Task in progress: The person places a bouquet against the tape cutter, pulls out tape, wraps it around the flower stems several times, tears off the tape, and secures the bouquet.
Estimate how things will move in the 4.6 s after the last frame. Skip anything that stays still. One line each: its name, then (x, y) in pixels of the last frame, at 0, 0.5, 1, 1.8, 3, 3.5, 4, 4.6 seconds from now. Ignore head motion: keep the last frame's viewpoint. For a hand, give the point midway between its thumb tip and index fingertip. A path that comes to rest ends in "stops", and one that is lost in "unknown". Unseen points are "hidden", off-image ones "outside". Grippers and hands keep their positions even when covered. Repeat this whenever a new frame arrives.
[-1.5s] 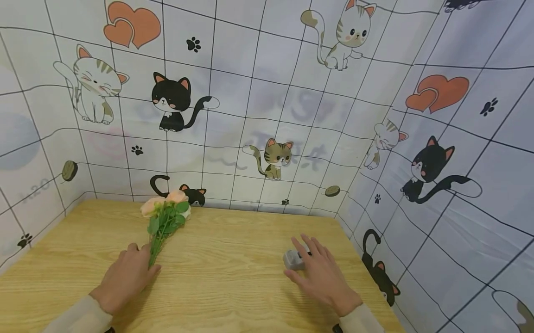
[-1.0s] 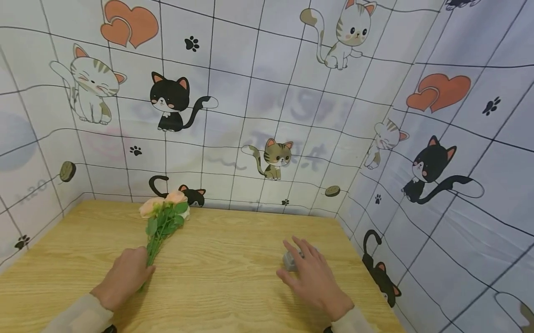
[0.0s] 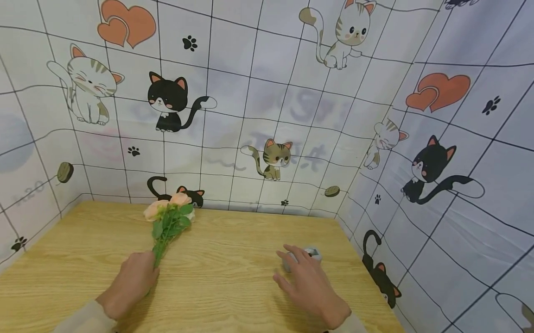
bouquet of peach and white roses: (168, 228) (185, 229) (199, 232) (224, 235) (237, 236) stops
left hand: (159, 271) (178, 272) (193, 274) (218, 276) (238, 277) (241, 276) (245, 271) (286, 261)
right hand: (280, 264) (272, 265) (268, 267) (273, 268) (297, 257) (298, 259) stops

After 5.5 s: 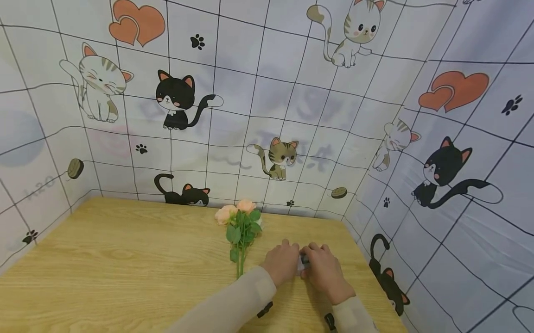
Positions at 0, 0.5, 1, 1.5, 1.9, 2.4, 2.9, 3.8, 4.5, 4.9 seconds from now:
left hand: (298, 258) (298, 257) (298, 257) (285, 257) (268, 256) (253, 261) (242, 260) (240, 267) (234, 267) (248, 269)

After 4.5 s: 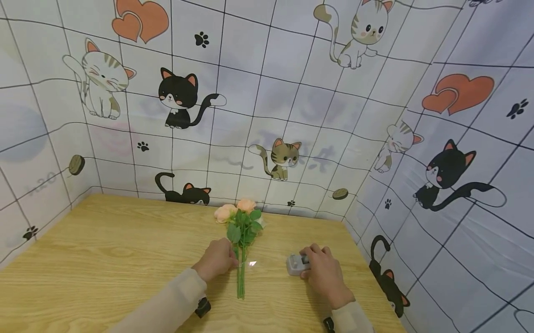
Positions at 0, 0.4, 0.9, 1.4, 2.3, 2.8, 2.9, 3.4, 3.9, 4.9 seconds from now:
bouquet of peach and white roses: (243, 235) (243, 235) (244, 235) (241, 236) (246, 229) (249, 228) (249, 228) (252, 230) stops
left hand: (236, 265) (249, 267) (247, 270) (245, 272) (254, 267) (258, 264) (259, 264) (259, 264) (261, 265) (264, 254)
right hand: (304, 264) (304, 264) (304, 265) (304, 264) (275, 268) (256, 280) (255, 280) (253, 283) (255, 285) (259, 284)

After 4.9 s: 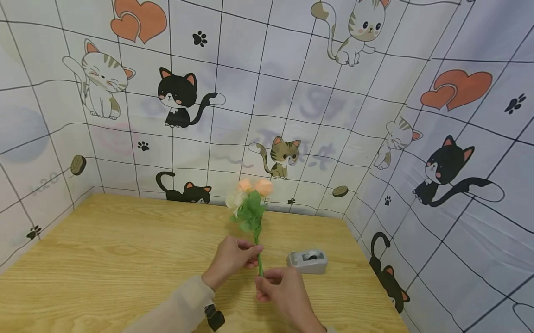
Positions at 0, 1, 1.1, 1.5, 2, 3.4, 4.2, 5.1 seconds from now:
bouquet of peach and white roses: (254, 227) (257, 228) (257, 228) (257, 227) (259, 228) (264, 231) stops
left hand: (264, 251) (266, 254) (266, 254) (268, 252) (269, 253) (272, 255) (272, 257) (276, 251)
right hand: (259, 281) (263, 276) (262, 275) (263, 276) (266, 277) (270, 273) (270, 277) (273, 277)

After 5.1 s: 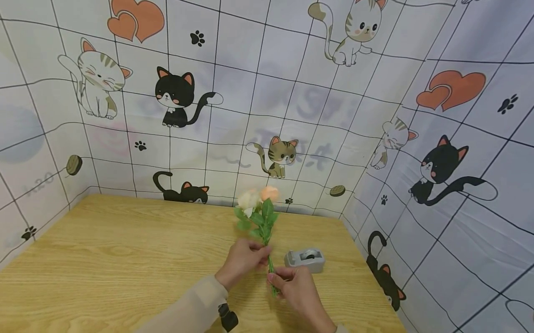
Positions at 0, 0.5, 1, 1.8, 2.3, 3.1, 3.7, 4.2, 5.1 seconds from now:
left hand: (274, 250) (274, 250) (276, 252) (277, 254) (277, 260) (280, 253) (279, 256) (277, 254) (278, 251)

